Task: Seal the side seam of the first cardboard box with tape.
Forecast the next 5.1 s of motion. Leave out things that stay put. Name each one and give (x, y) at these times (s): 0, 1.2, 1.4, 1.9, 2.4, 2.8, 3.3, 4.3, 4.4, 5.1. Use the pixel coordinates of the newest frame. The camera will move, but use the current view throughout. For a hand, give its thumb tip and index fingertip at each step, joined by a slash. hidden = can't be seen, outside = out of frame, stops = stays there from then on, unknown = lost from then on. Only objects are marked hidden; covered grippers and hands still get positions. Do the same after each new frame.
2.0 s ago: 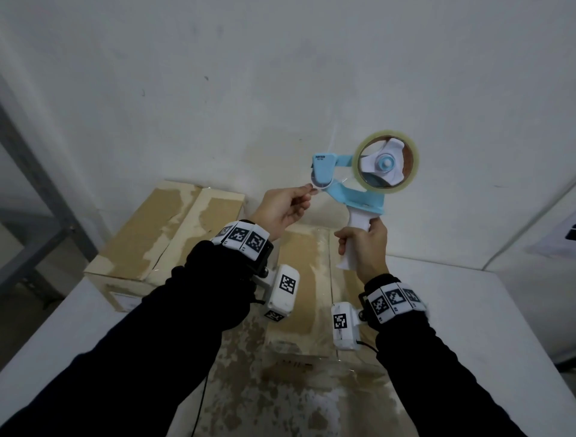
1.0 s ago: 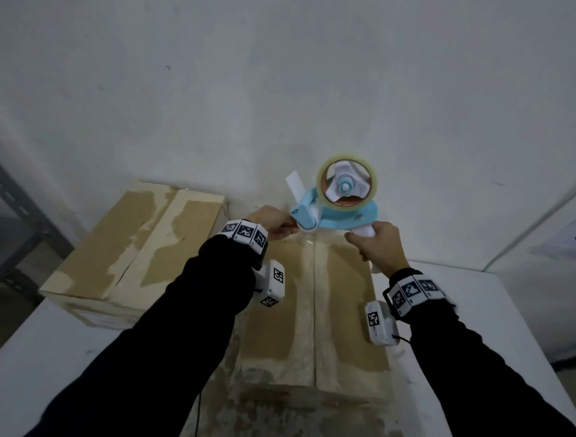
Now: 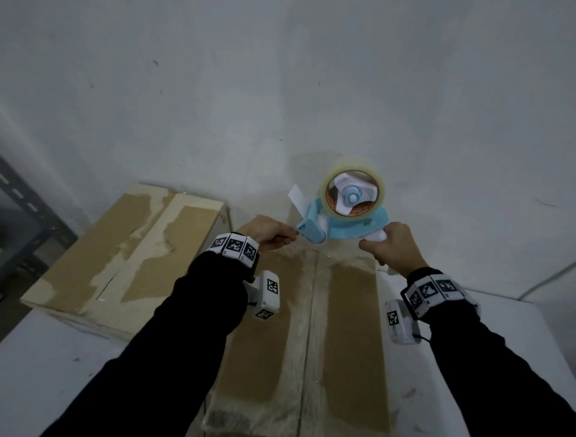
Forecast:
blue tape dispenser with tape roll: (346, 211) (289, 211) (290, 209) (288, 213) (294, 220) (320, 224) (364, 233) (423, 261) (429, 256) (429, 271)
cardboard box with torn patches: (308, 341) (308, 341) (308, 341) (308, 341) (308, 341) (308, 341) (308, 341) (303, 352) stops
left hand: (293, 232)/(295, 233) (265, 241)/(252, 221) (265, 243)/(259, 227) (267, 247)/(267, 240) (265, 247)/(266, 240) (271, 244)/(270, 240) (277, 243)/(282, 223) (326, 286)/(306, 240) (327, 288)/(306, 241) (328, 284)/(319, 231)
right hand: (364, 245)/(375, 250) (318, 235)/(328, 236) (318, 234)/(328, 236) (319, 235)/(328, 237) (327, 240)/(334, 240) (352, 247)/(363, 248) (390, 261)/(413, 261) (451, 291)/(468, 301) (447, 291)/(464, 299) (440, 304)/(450, 314)

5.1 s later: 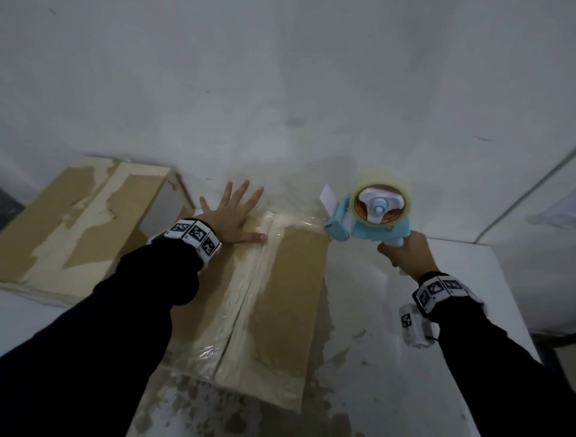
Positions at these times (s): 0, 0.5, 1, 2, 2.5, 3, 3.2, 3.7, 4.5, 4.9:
blue tape dispenser with tape roll: (373, 218) (373, 219) (376, 213) (376, 228) (376, 231) (379, 231) (379, 235) (382, 243) (387, 250) (398, 247)
cardboard box with torn patches: (249, 304) (253, 301) (260, 303) (249, 283) (249, 287) (247, 285) (243, 283) (240, 269) stops
left hand: (270, 237)/(262, 188) (301, 238)/(294, 206) (333, 258)/(320, 212) (333, 261)/(320, 210) (328, 268)/(313, 205) (329, 265)/(308, 207) (329, 264)/(323, 218) (328, 263)/(316, 214) stops
right hand: (384, 249)/(393, 257) (381, 251)/(389, 260) (390, 249)/(401, 255) (399, 256)/(414, 261) (395, 266)/(403, 265) (386, 274)/(394, 275) (382, 280)/(389, 284) (398, 283)/(401, 285) (379, 299)/(390, 304) (391, 298)/(405, 296)

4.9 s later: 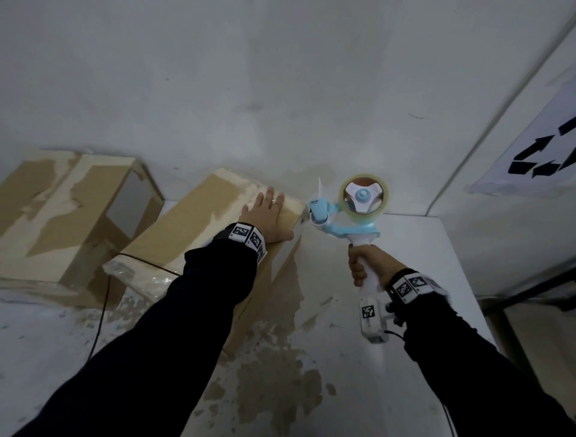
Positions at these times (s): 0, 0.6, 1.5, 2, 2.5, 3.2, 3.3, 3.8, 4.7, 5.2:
blue tape dispenser with tape roll: (353, 215) (369, 257) (315, 176) (300, 174) (218, 210) (158, 234) (153, 246) (120, 271) (138, 272) (123, 288)
cardboard box with torn patches: (209, 243) (209, 244) (213, 261) (222, 265) (218, 275) stops
left hand: (291, 236)/(281, 193) (291, 234)/(279, 193) (170, 255)/(139, 227) (179, 259)/(146, 271) (134, 237)/(162, 254) (112, 277)/(118, 275) (112, 288)/(120, 284) (106, 311)/(111, 290) (111, 321)/(117, 308) (113, 324)/(117, 313)
right hand: (350, 262)/(361, 257) (388, 298)/(396, 298) (290, 221)/(294, 222) (296, 229)/(298, 220) (218, 279)/(222, 274) (182, 303)/(175, 306) (187, 309)/(183, 308) (166, 325)/(162, 332) (171, 328)/(175, 325) (170, 331)/(177, 330)

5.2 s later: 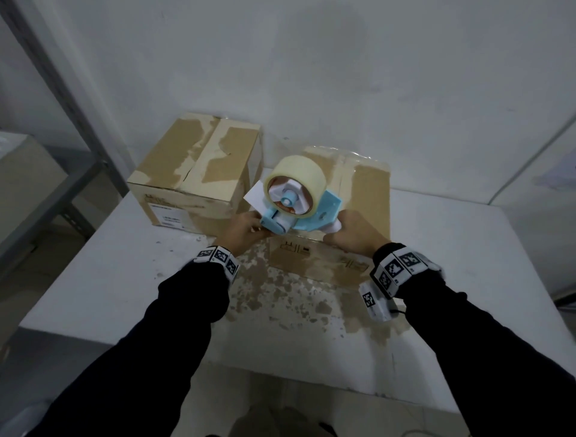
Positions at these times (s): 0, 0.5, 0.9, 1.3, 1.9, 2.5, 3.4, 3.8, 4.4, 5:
blue tape dispenser with tape roll: (295, 203) (334, 211) (337, 207) (343, 208) (408, 221) (407, 220) (451, 232) (465, 232) (449, 229) (448, 234)
cardboard box with torn patches: (335, 219) (335, 219) (335, 219) (335, 219) (335, 219) (348, 205) (358, 208) (362, 205) (361, 199) (367, 197)
left hand: (270, 235)/(269, 230) (283, 233)/(282, 226) (301, 236)/(294, 229) (299, 236)/(295, 233) (304, 235)/(298, 232) (360, 246)/(349, 232) (373, 242)/(359, 220) (413, 248)/(410, 232) (407, 239)/(399, 234) (410, 237)/(399, 225)
right hand: (325, 238)/(333, 237) (370, 246)/(368, 240) (369, 245)/(375, 246) (380, 246)/(387, 247) (434, 250)/(441, 247) (442, 247)/(446, 244) (477, 263)/(487, 263) (471, 264)/(488, 265) (464, 255)/(477, 250) (461, 267)/(473, 262)

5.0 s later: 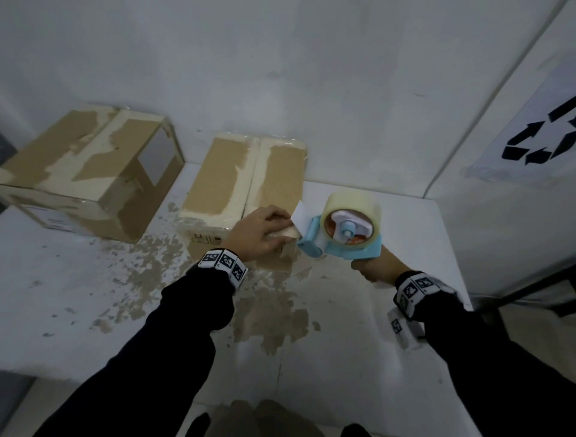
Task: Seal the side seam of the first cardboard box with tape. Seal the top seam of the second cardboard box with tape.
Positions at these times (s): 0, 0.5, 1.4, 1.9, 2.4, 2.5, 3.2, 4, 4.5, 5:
blue tape dispenser with tape roll: (345, 232) (337, 273) (373, 249) (353, 243) (339, 245) (341, 247) (337, 247) (336, 252) (330, 248) (342, 257)
left hand: (290, 237)/(290, 224) (289, 235)/(293, 215) (301, 237)/(294, 223) (287, 242)/(291, 221) (223, 234)/(252, 210) (224, 233)/(252, 210) (216, 228)/(220, 204) (206, 222)/(224, 202) (211, 225)/(220, 204) (223, 226)/(216, 196)
right hand: (359, 268)/(365, 263) (354, 308)/(360, 305) (360, 285)/(370, 294) (335, 265)/(340, 273) (323, 265)/(328, 270) (324, 268)/(327, 275) (307, 224)/(330, 232) (261, 233)/(274, 221) (328, 222)/(356, 220) (321, 273)/(345, 274)

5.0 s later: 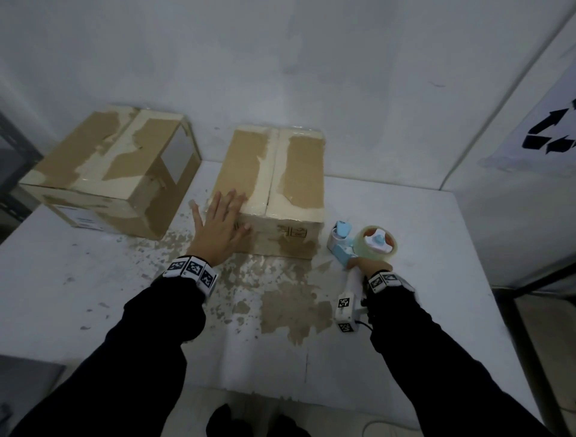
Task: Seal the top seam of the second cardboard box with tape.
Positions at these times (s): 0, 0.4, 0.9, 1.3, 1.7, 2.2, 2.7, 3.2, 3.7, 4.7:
blue tape dispenser with tape roll: (364, 250) (383, 229) (316, 143) (131, 69) (33, 38) (48, 44) (68, 35) (68, 37) (58, 47) (46, 71)
cardboard box with white labels: (114, 169) (114, 169) (114, 169) (114, 169) (114, 169) (114, 169) (114, 169) (114, 169) (114, 169) (103, 169)
left hand: (249, 221)/(241, 192) (251, 218)/(246, 188) (208, 173)/(211, 170) (120, 121)/(124, 105) (60, 73)/(79, 75) (46, 73)/(59, 71) (57, 66)/(61, 56) (65, 89)/(76, 78) (67, 92)/(78, 90) (67, 164)/(68, 167)
right hand: (344, 266)/(366, 266) (368, 244)/(393, 242) (309, 178)/(342, 164) (168, 126)/(199, 98) (80, 99)/(116, 74) (90, 98)/(120, 77) (104, 83)/(136, 59) (108, 84)/(134, 58) (102, 97)/(118, 68) (81, 114)/(105, 91)

